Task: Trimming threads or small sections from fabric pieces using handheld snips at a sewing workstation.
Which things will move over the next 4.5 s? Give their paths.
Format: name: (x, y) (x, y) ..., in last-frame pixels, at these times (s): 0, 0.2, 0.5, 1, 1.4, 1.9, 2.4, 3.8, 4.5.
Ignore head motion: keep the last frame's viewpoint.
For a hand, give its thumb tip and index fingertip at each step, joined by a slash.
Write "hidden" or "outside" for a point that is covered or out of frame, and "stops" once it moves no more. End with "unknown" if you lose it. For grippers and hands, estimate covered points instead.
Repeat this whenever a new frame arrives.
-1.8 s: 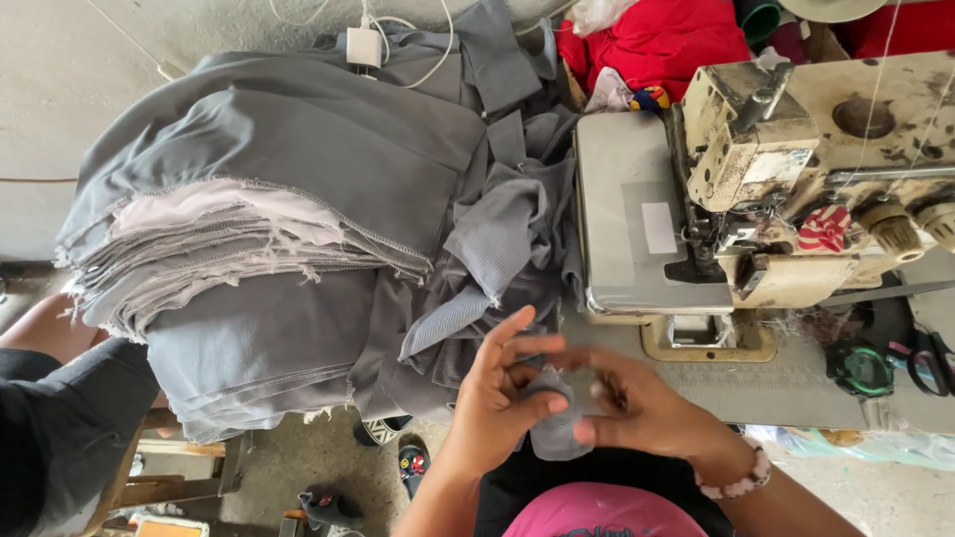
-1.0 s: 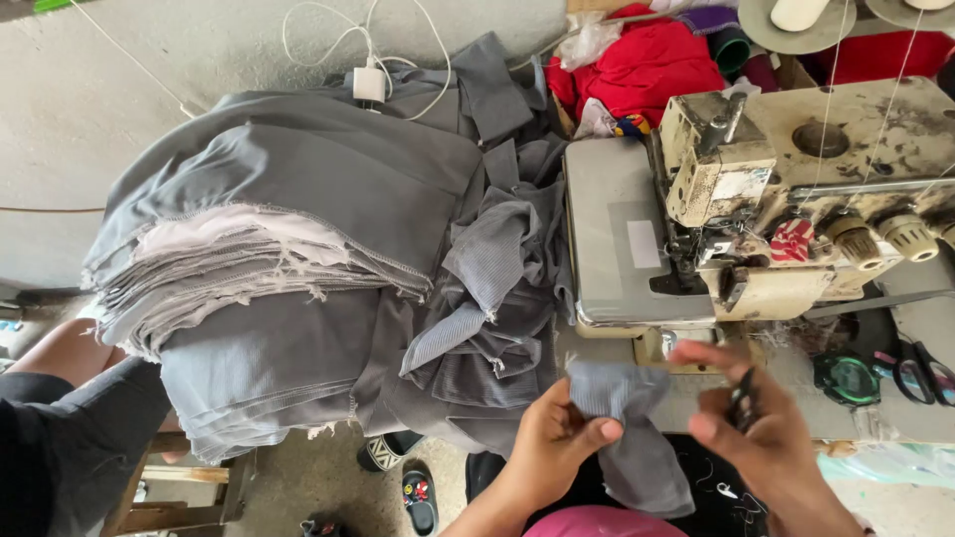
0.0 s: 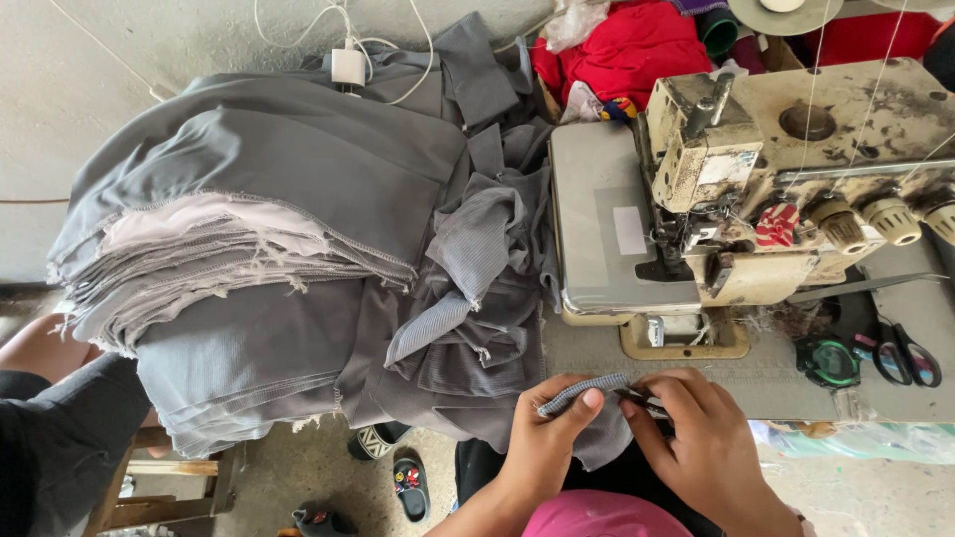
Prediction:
small gray ribbed fabric piece: (600, 418) (603, 422) (605, 422) (610, 426) (621, 408) (613, 415) (613, 418) (616, 413) (625, 414)
black thread snips: (645, 400) (647, 400) (647, 399) (643, 401) (692, 405) (657, 404) (654, 402) (660, 400) (677, 429)
left hand: (600, 391)/(603, 401) (605, 395)/(609, 399) (604, 392)/(607, 401) (612, 392)/(611, 403) (624, 402)/(617, 404) (606, 389)/(605, 395) (609, 393)/(612, 398) (613, 391)/(614, 396) (621, 393)/(612, 397)
right hand: (632, 404)/(640, 393) (633, 403)/(640, 395) (633, 404)/(640, 393) (633, 408)/(643, 393) (652, 404)/(659, 394) (645, 408)/(650, 395) (644, 406)/(648, 394) (646, 401)/(653, 385) (652, 429)/(664, 416)

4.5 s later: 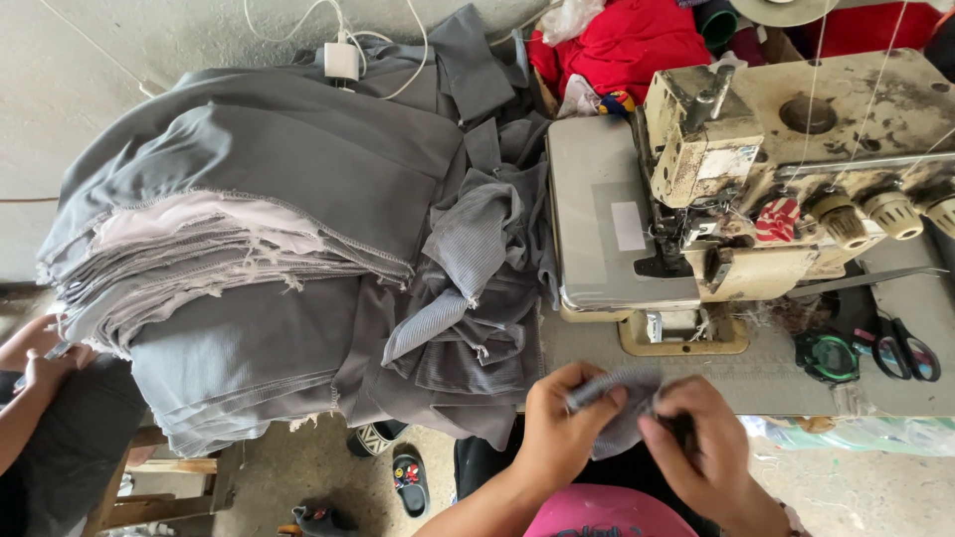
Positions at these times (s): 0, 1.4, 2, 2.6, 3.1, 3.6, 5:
small gray ribbed fabric piece: (622, 412) (619, 391) (619, 391) (617, 407) (617, 406) (623, 430) (650, 421)
black thread snips: (675, 427) (664, 405) (682, 417) (664, 441) (667, 420) (682, 435) (718, 386)
left hand: (619, 391)/(610, 395) (626, 400)/(622, 401) (618, 391)/(608, 387) (614, 418)/(620, 391) (616, 399)/(611, 392) (629, 413)/(618, 401) (638, 400)/(631, 385)
right hand: (650, 427)/(662, 414) (640, 407)/(648, 386) (642, 405)/(642, 381) (636, 427)/(635, 442) (642, 405)/(635, 382) (645, 430)/(642, 436) (664, 391)/(665, 351)

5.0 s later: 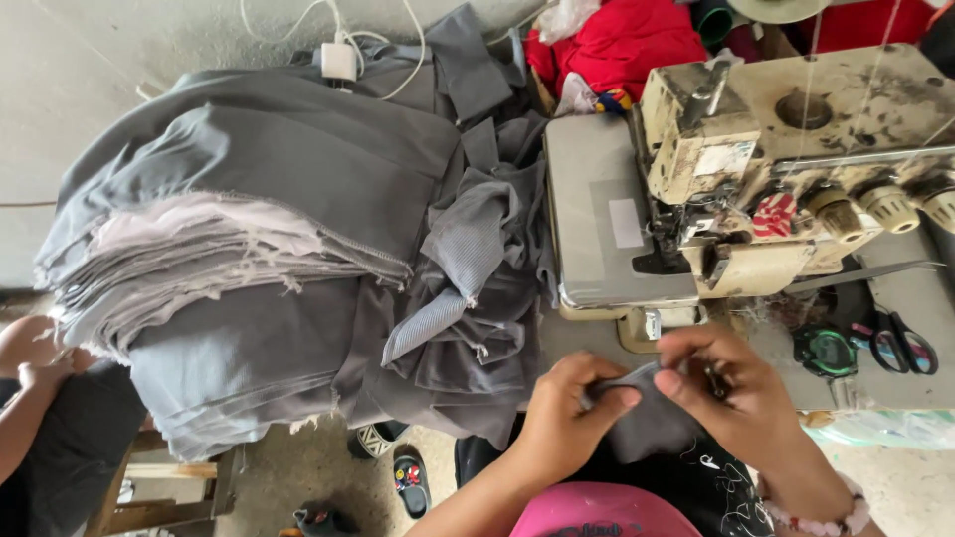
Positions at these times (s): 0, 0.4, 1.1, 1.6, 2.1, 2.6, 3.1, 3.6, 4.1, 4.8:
small gray ribbed fabric piece: (649, 415) (619, 408) (612, 412) (614, 419) (612, 426) (608, 427) (606, 425) (619, 420) (623, 420) (614, 421)
black thread snips: (716, 379) (677, 388) (670, 385) (689, 404) (669, 393) (660, 390) (689, 458) (679, 400) (667, 395) (705, 488)
left hand: (637, 394)/(630, 380) (616, 373)/(623, 373) (615, 374)/(622, 377) (623, 378)/(625, 387) (617, 375)/(619, 389) (618, 375)/(618, 389) (617, 366)/(616, 381) (620, 371)/(620, 388) (621, 378)/(619, 393) (620, 366)/(615, 385)
right hand: (663, 385)/(663, 346) (658, 387)/(660, 367) (655, 385)/(657, 371) (672, 404)/(670, 381) (656, 397)/(666, 386) (656, 395)/(664, 389) (651, 438)/(678, 441) (666, 400)/(669, 381) (659, 396)/(661, 388) (657, 463)/(702, 488)

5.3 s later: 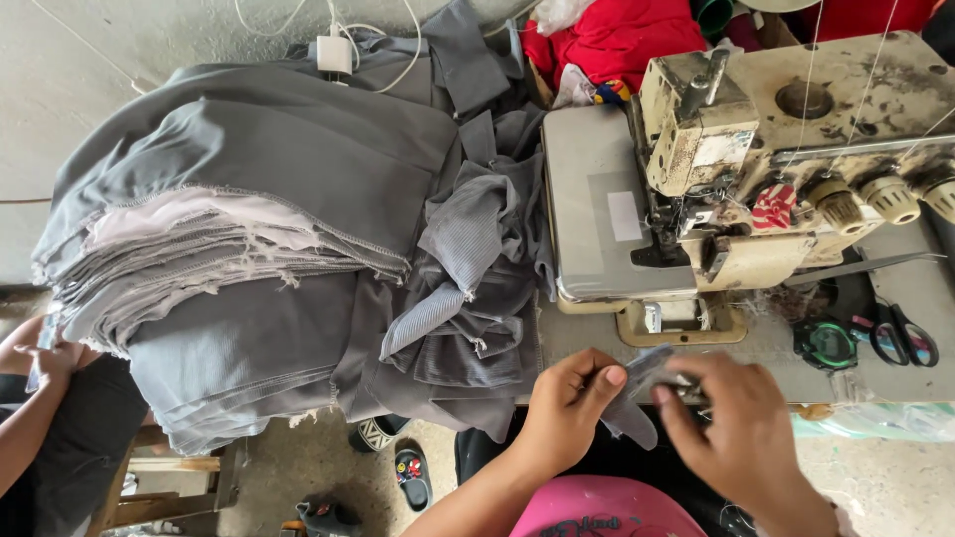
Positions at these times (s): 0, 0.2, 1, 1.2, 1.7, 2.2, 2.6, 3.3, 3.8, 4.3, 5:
small gray ribbed fabric piece: (631, 400) (629, 403) (630, 397) (636, 400) (631, 401) (627, 404) (628, 402) (628, 405) (635, 400) (649, 416) (617, 413)
black thread snips: (688, 392) (663, 391) (663, 395) (679, 390) (719, 376) (661, 394) (657, 395) (687, 414) (721, 383) (755, 351) (657, 393)
right hand: (666, 392)/(676, 365) (657, 394)/(661, 385) (650, 397)/(655, 391) (646, 436)/(663, 434) (675, 378)/(692, 340) (659, 396)/(663, 395) (653, 399)/(659, 393) (651, 395)/(645, 369) (649, 437)/(653, 459) (700, 369)/(696, 334) (651, 399)/(662, 384)

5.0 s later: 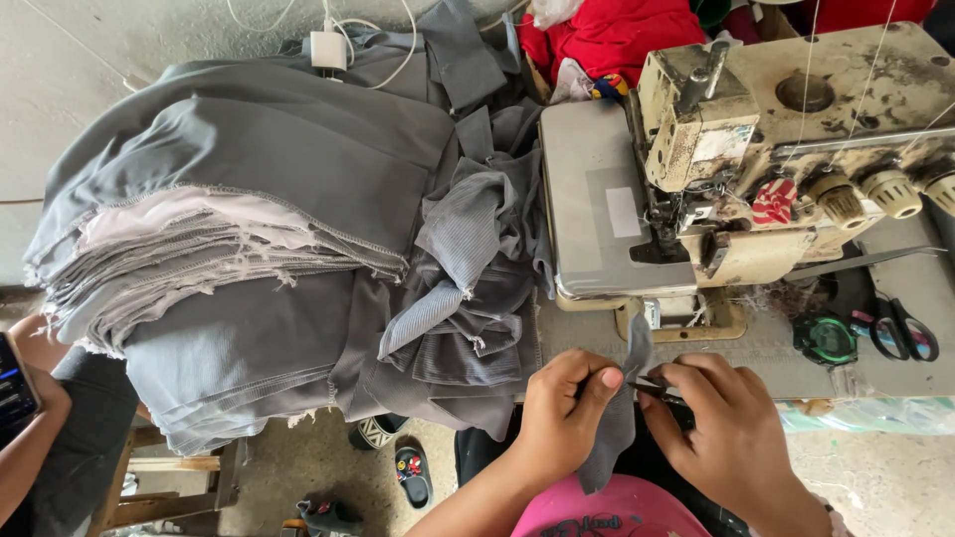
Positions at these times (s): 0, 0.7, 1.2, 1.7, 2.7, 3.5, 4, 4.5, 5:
small gray ribbed fabric piece: (616, 412) (621, 407) (623, 449) (628, 436) (621, 406) (623, 407) (622, 418) (619, 396) (622, 422)
black thread snips: (657, 391) (661, 386) (704, 388) (694, 395) (658, 392) (659, 392) (670, 414) (676, 414) (683, 415)
left hand: (614, 371)/(613, 384) (619, 367)/(614, 380) (643, 399)/(643, 402) (637, 388)/(626, 400) (615, 369)/(614, 382) (616, 370)/(611, 386) (628, 368)/(622, 389) (619, 347)/(612, 372) (629, 368)/(625, 389)
right hand: (650, 397)/(661, 381) (655, 391)/(659, 374) (664, 400)/(641, 352) (665, 404)/(696, 416) (648, 396)/(653, 386) (647, 395)/(650, 379) (649, 402)/(656, 397) (638, 451)/(652, 436) (656, 386)/(652, 380)

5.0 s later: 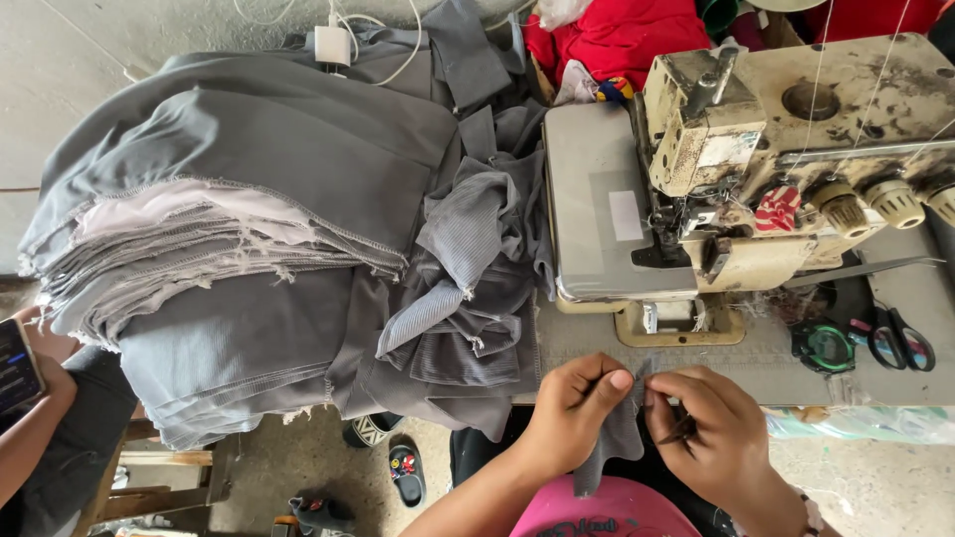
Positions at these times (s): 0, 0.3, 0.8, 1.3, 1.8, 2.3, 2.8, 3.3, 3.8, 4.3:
small gray ribbed fabric piece: (619, 428) (636, 419) (653, 429) (671, 412) (652, 409) (630, 413) (620, 409) (622, 409) (630, 414) (630, 425)
black thread snips: (680, 422) (680, 414) hidden hidden hidden (751, 378) (664, 395) (664, 394) (666, 397) (694, 403)
left hand: (628, 374)/(623, 395) (632, 380)/(627, 386) (642, 384)/(636, 387) (665, 419)/(660, 397) (635, 393)/(645, 376) (629, 371)/(629, 380) (621, 365)/(621, 383) (621, 364)/(619, 384) (628, 368)/(626, 386) (633, 375)/(631, 383)
right hand: (655, 392)/(651, 386) (671, 401)/(661, 400) (673, 413)/(675, 427) (700, 398)/(695, 408) (701, 428)/(712, 438) (701, 369)/(718, 351) (651, 396)/(660, 397) (656, 394)/(670, 404) (660, 397)/(662, 394) (652, 399)/(657, 377)

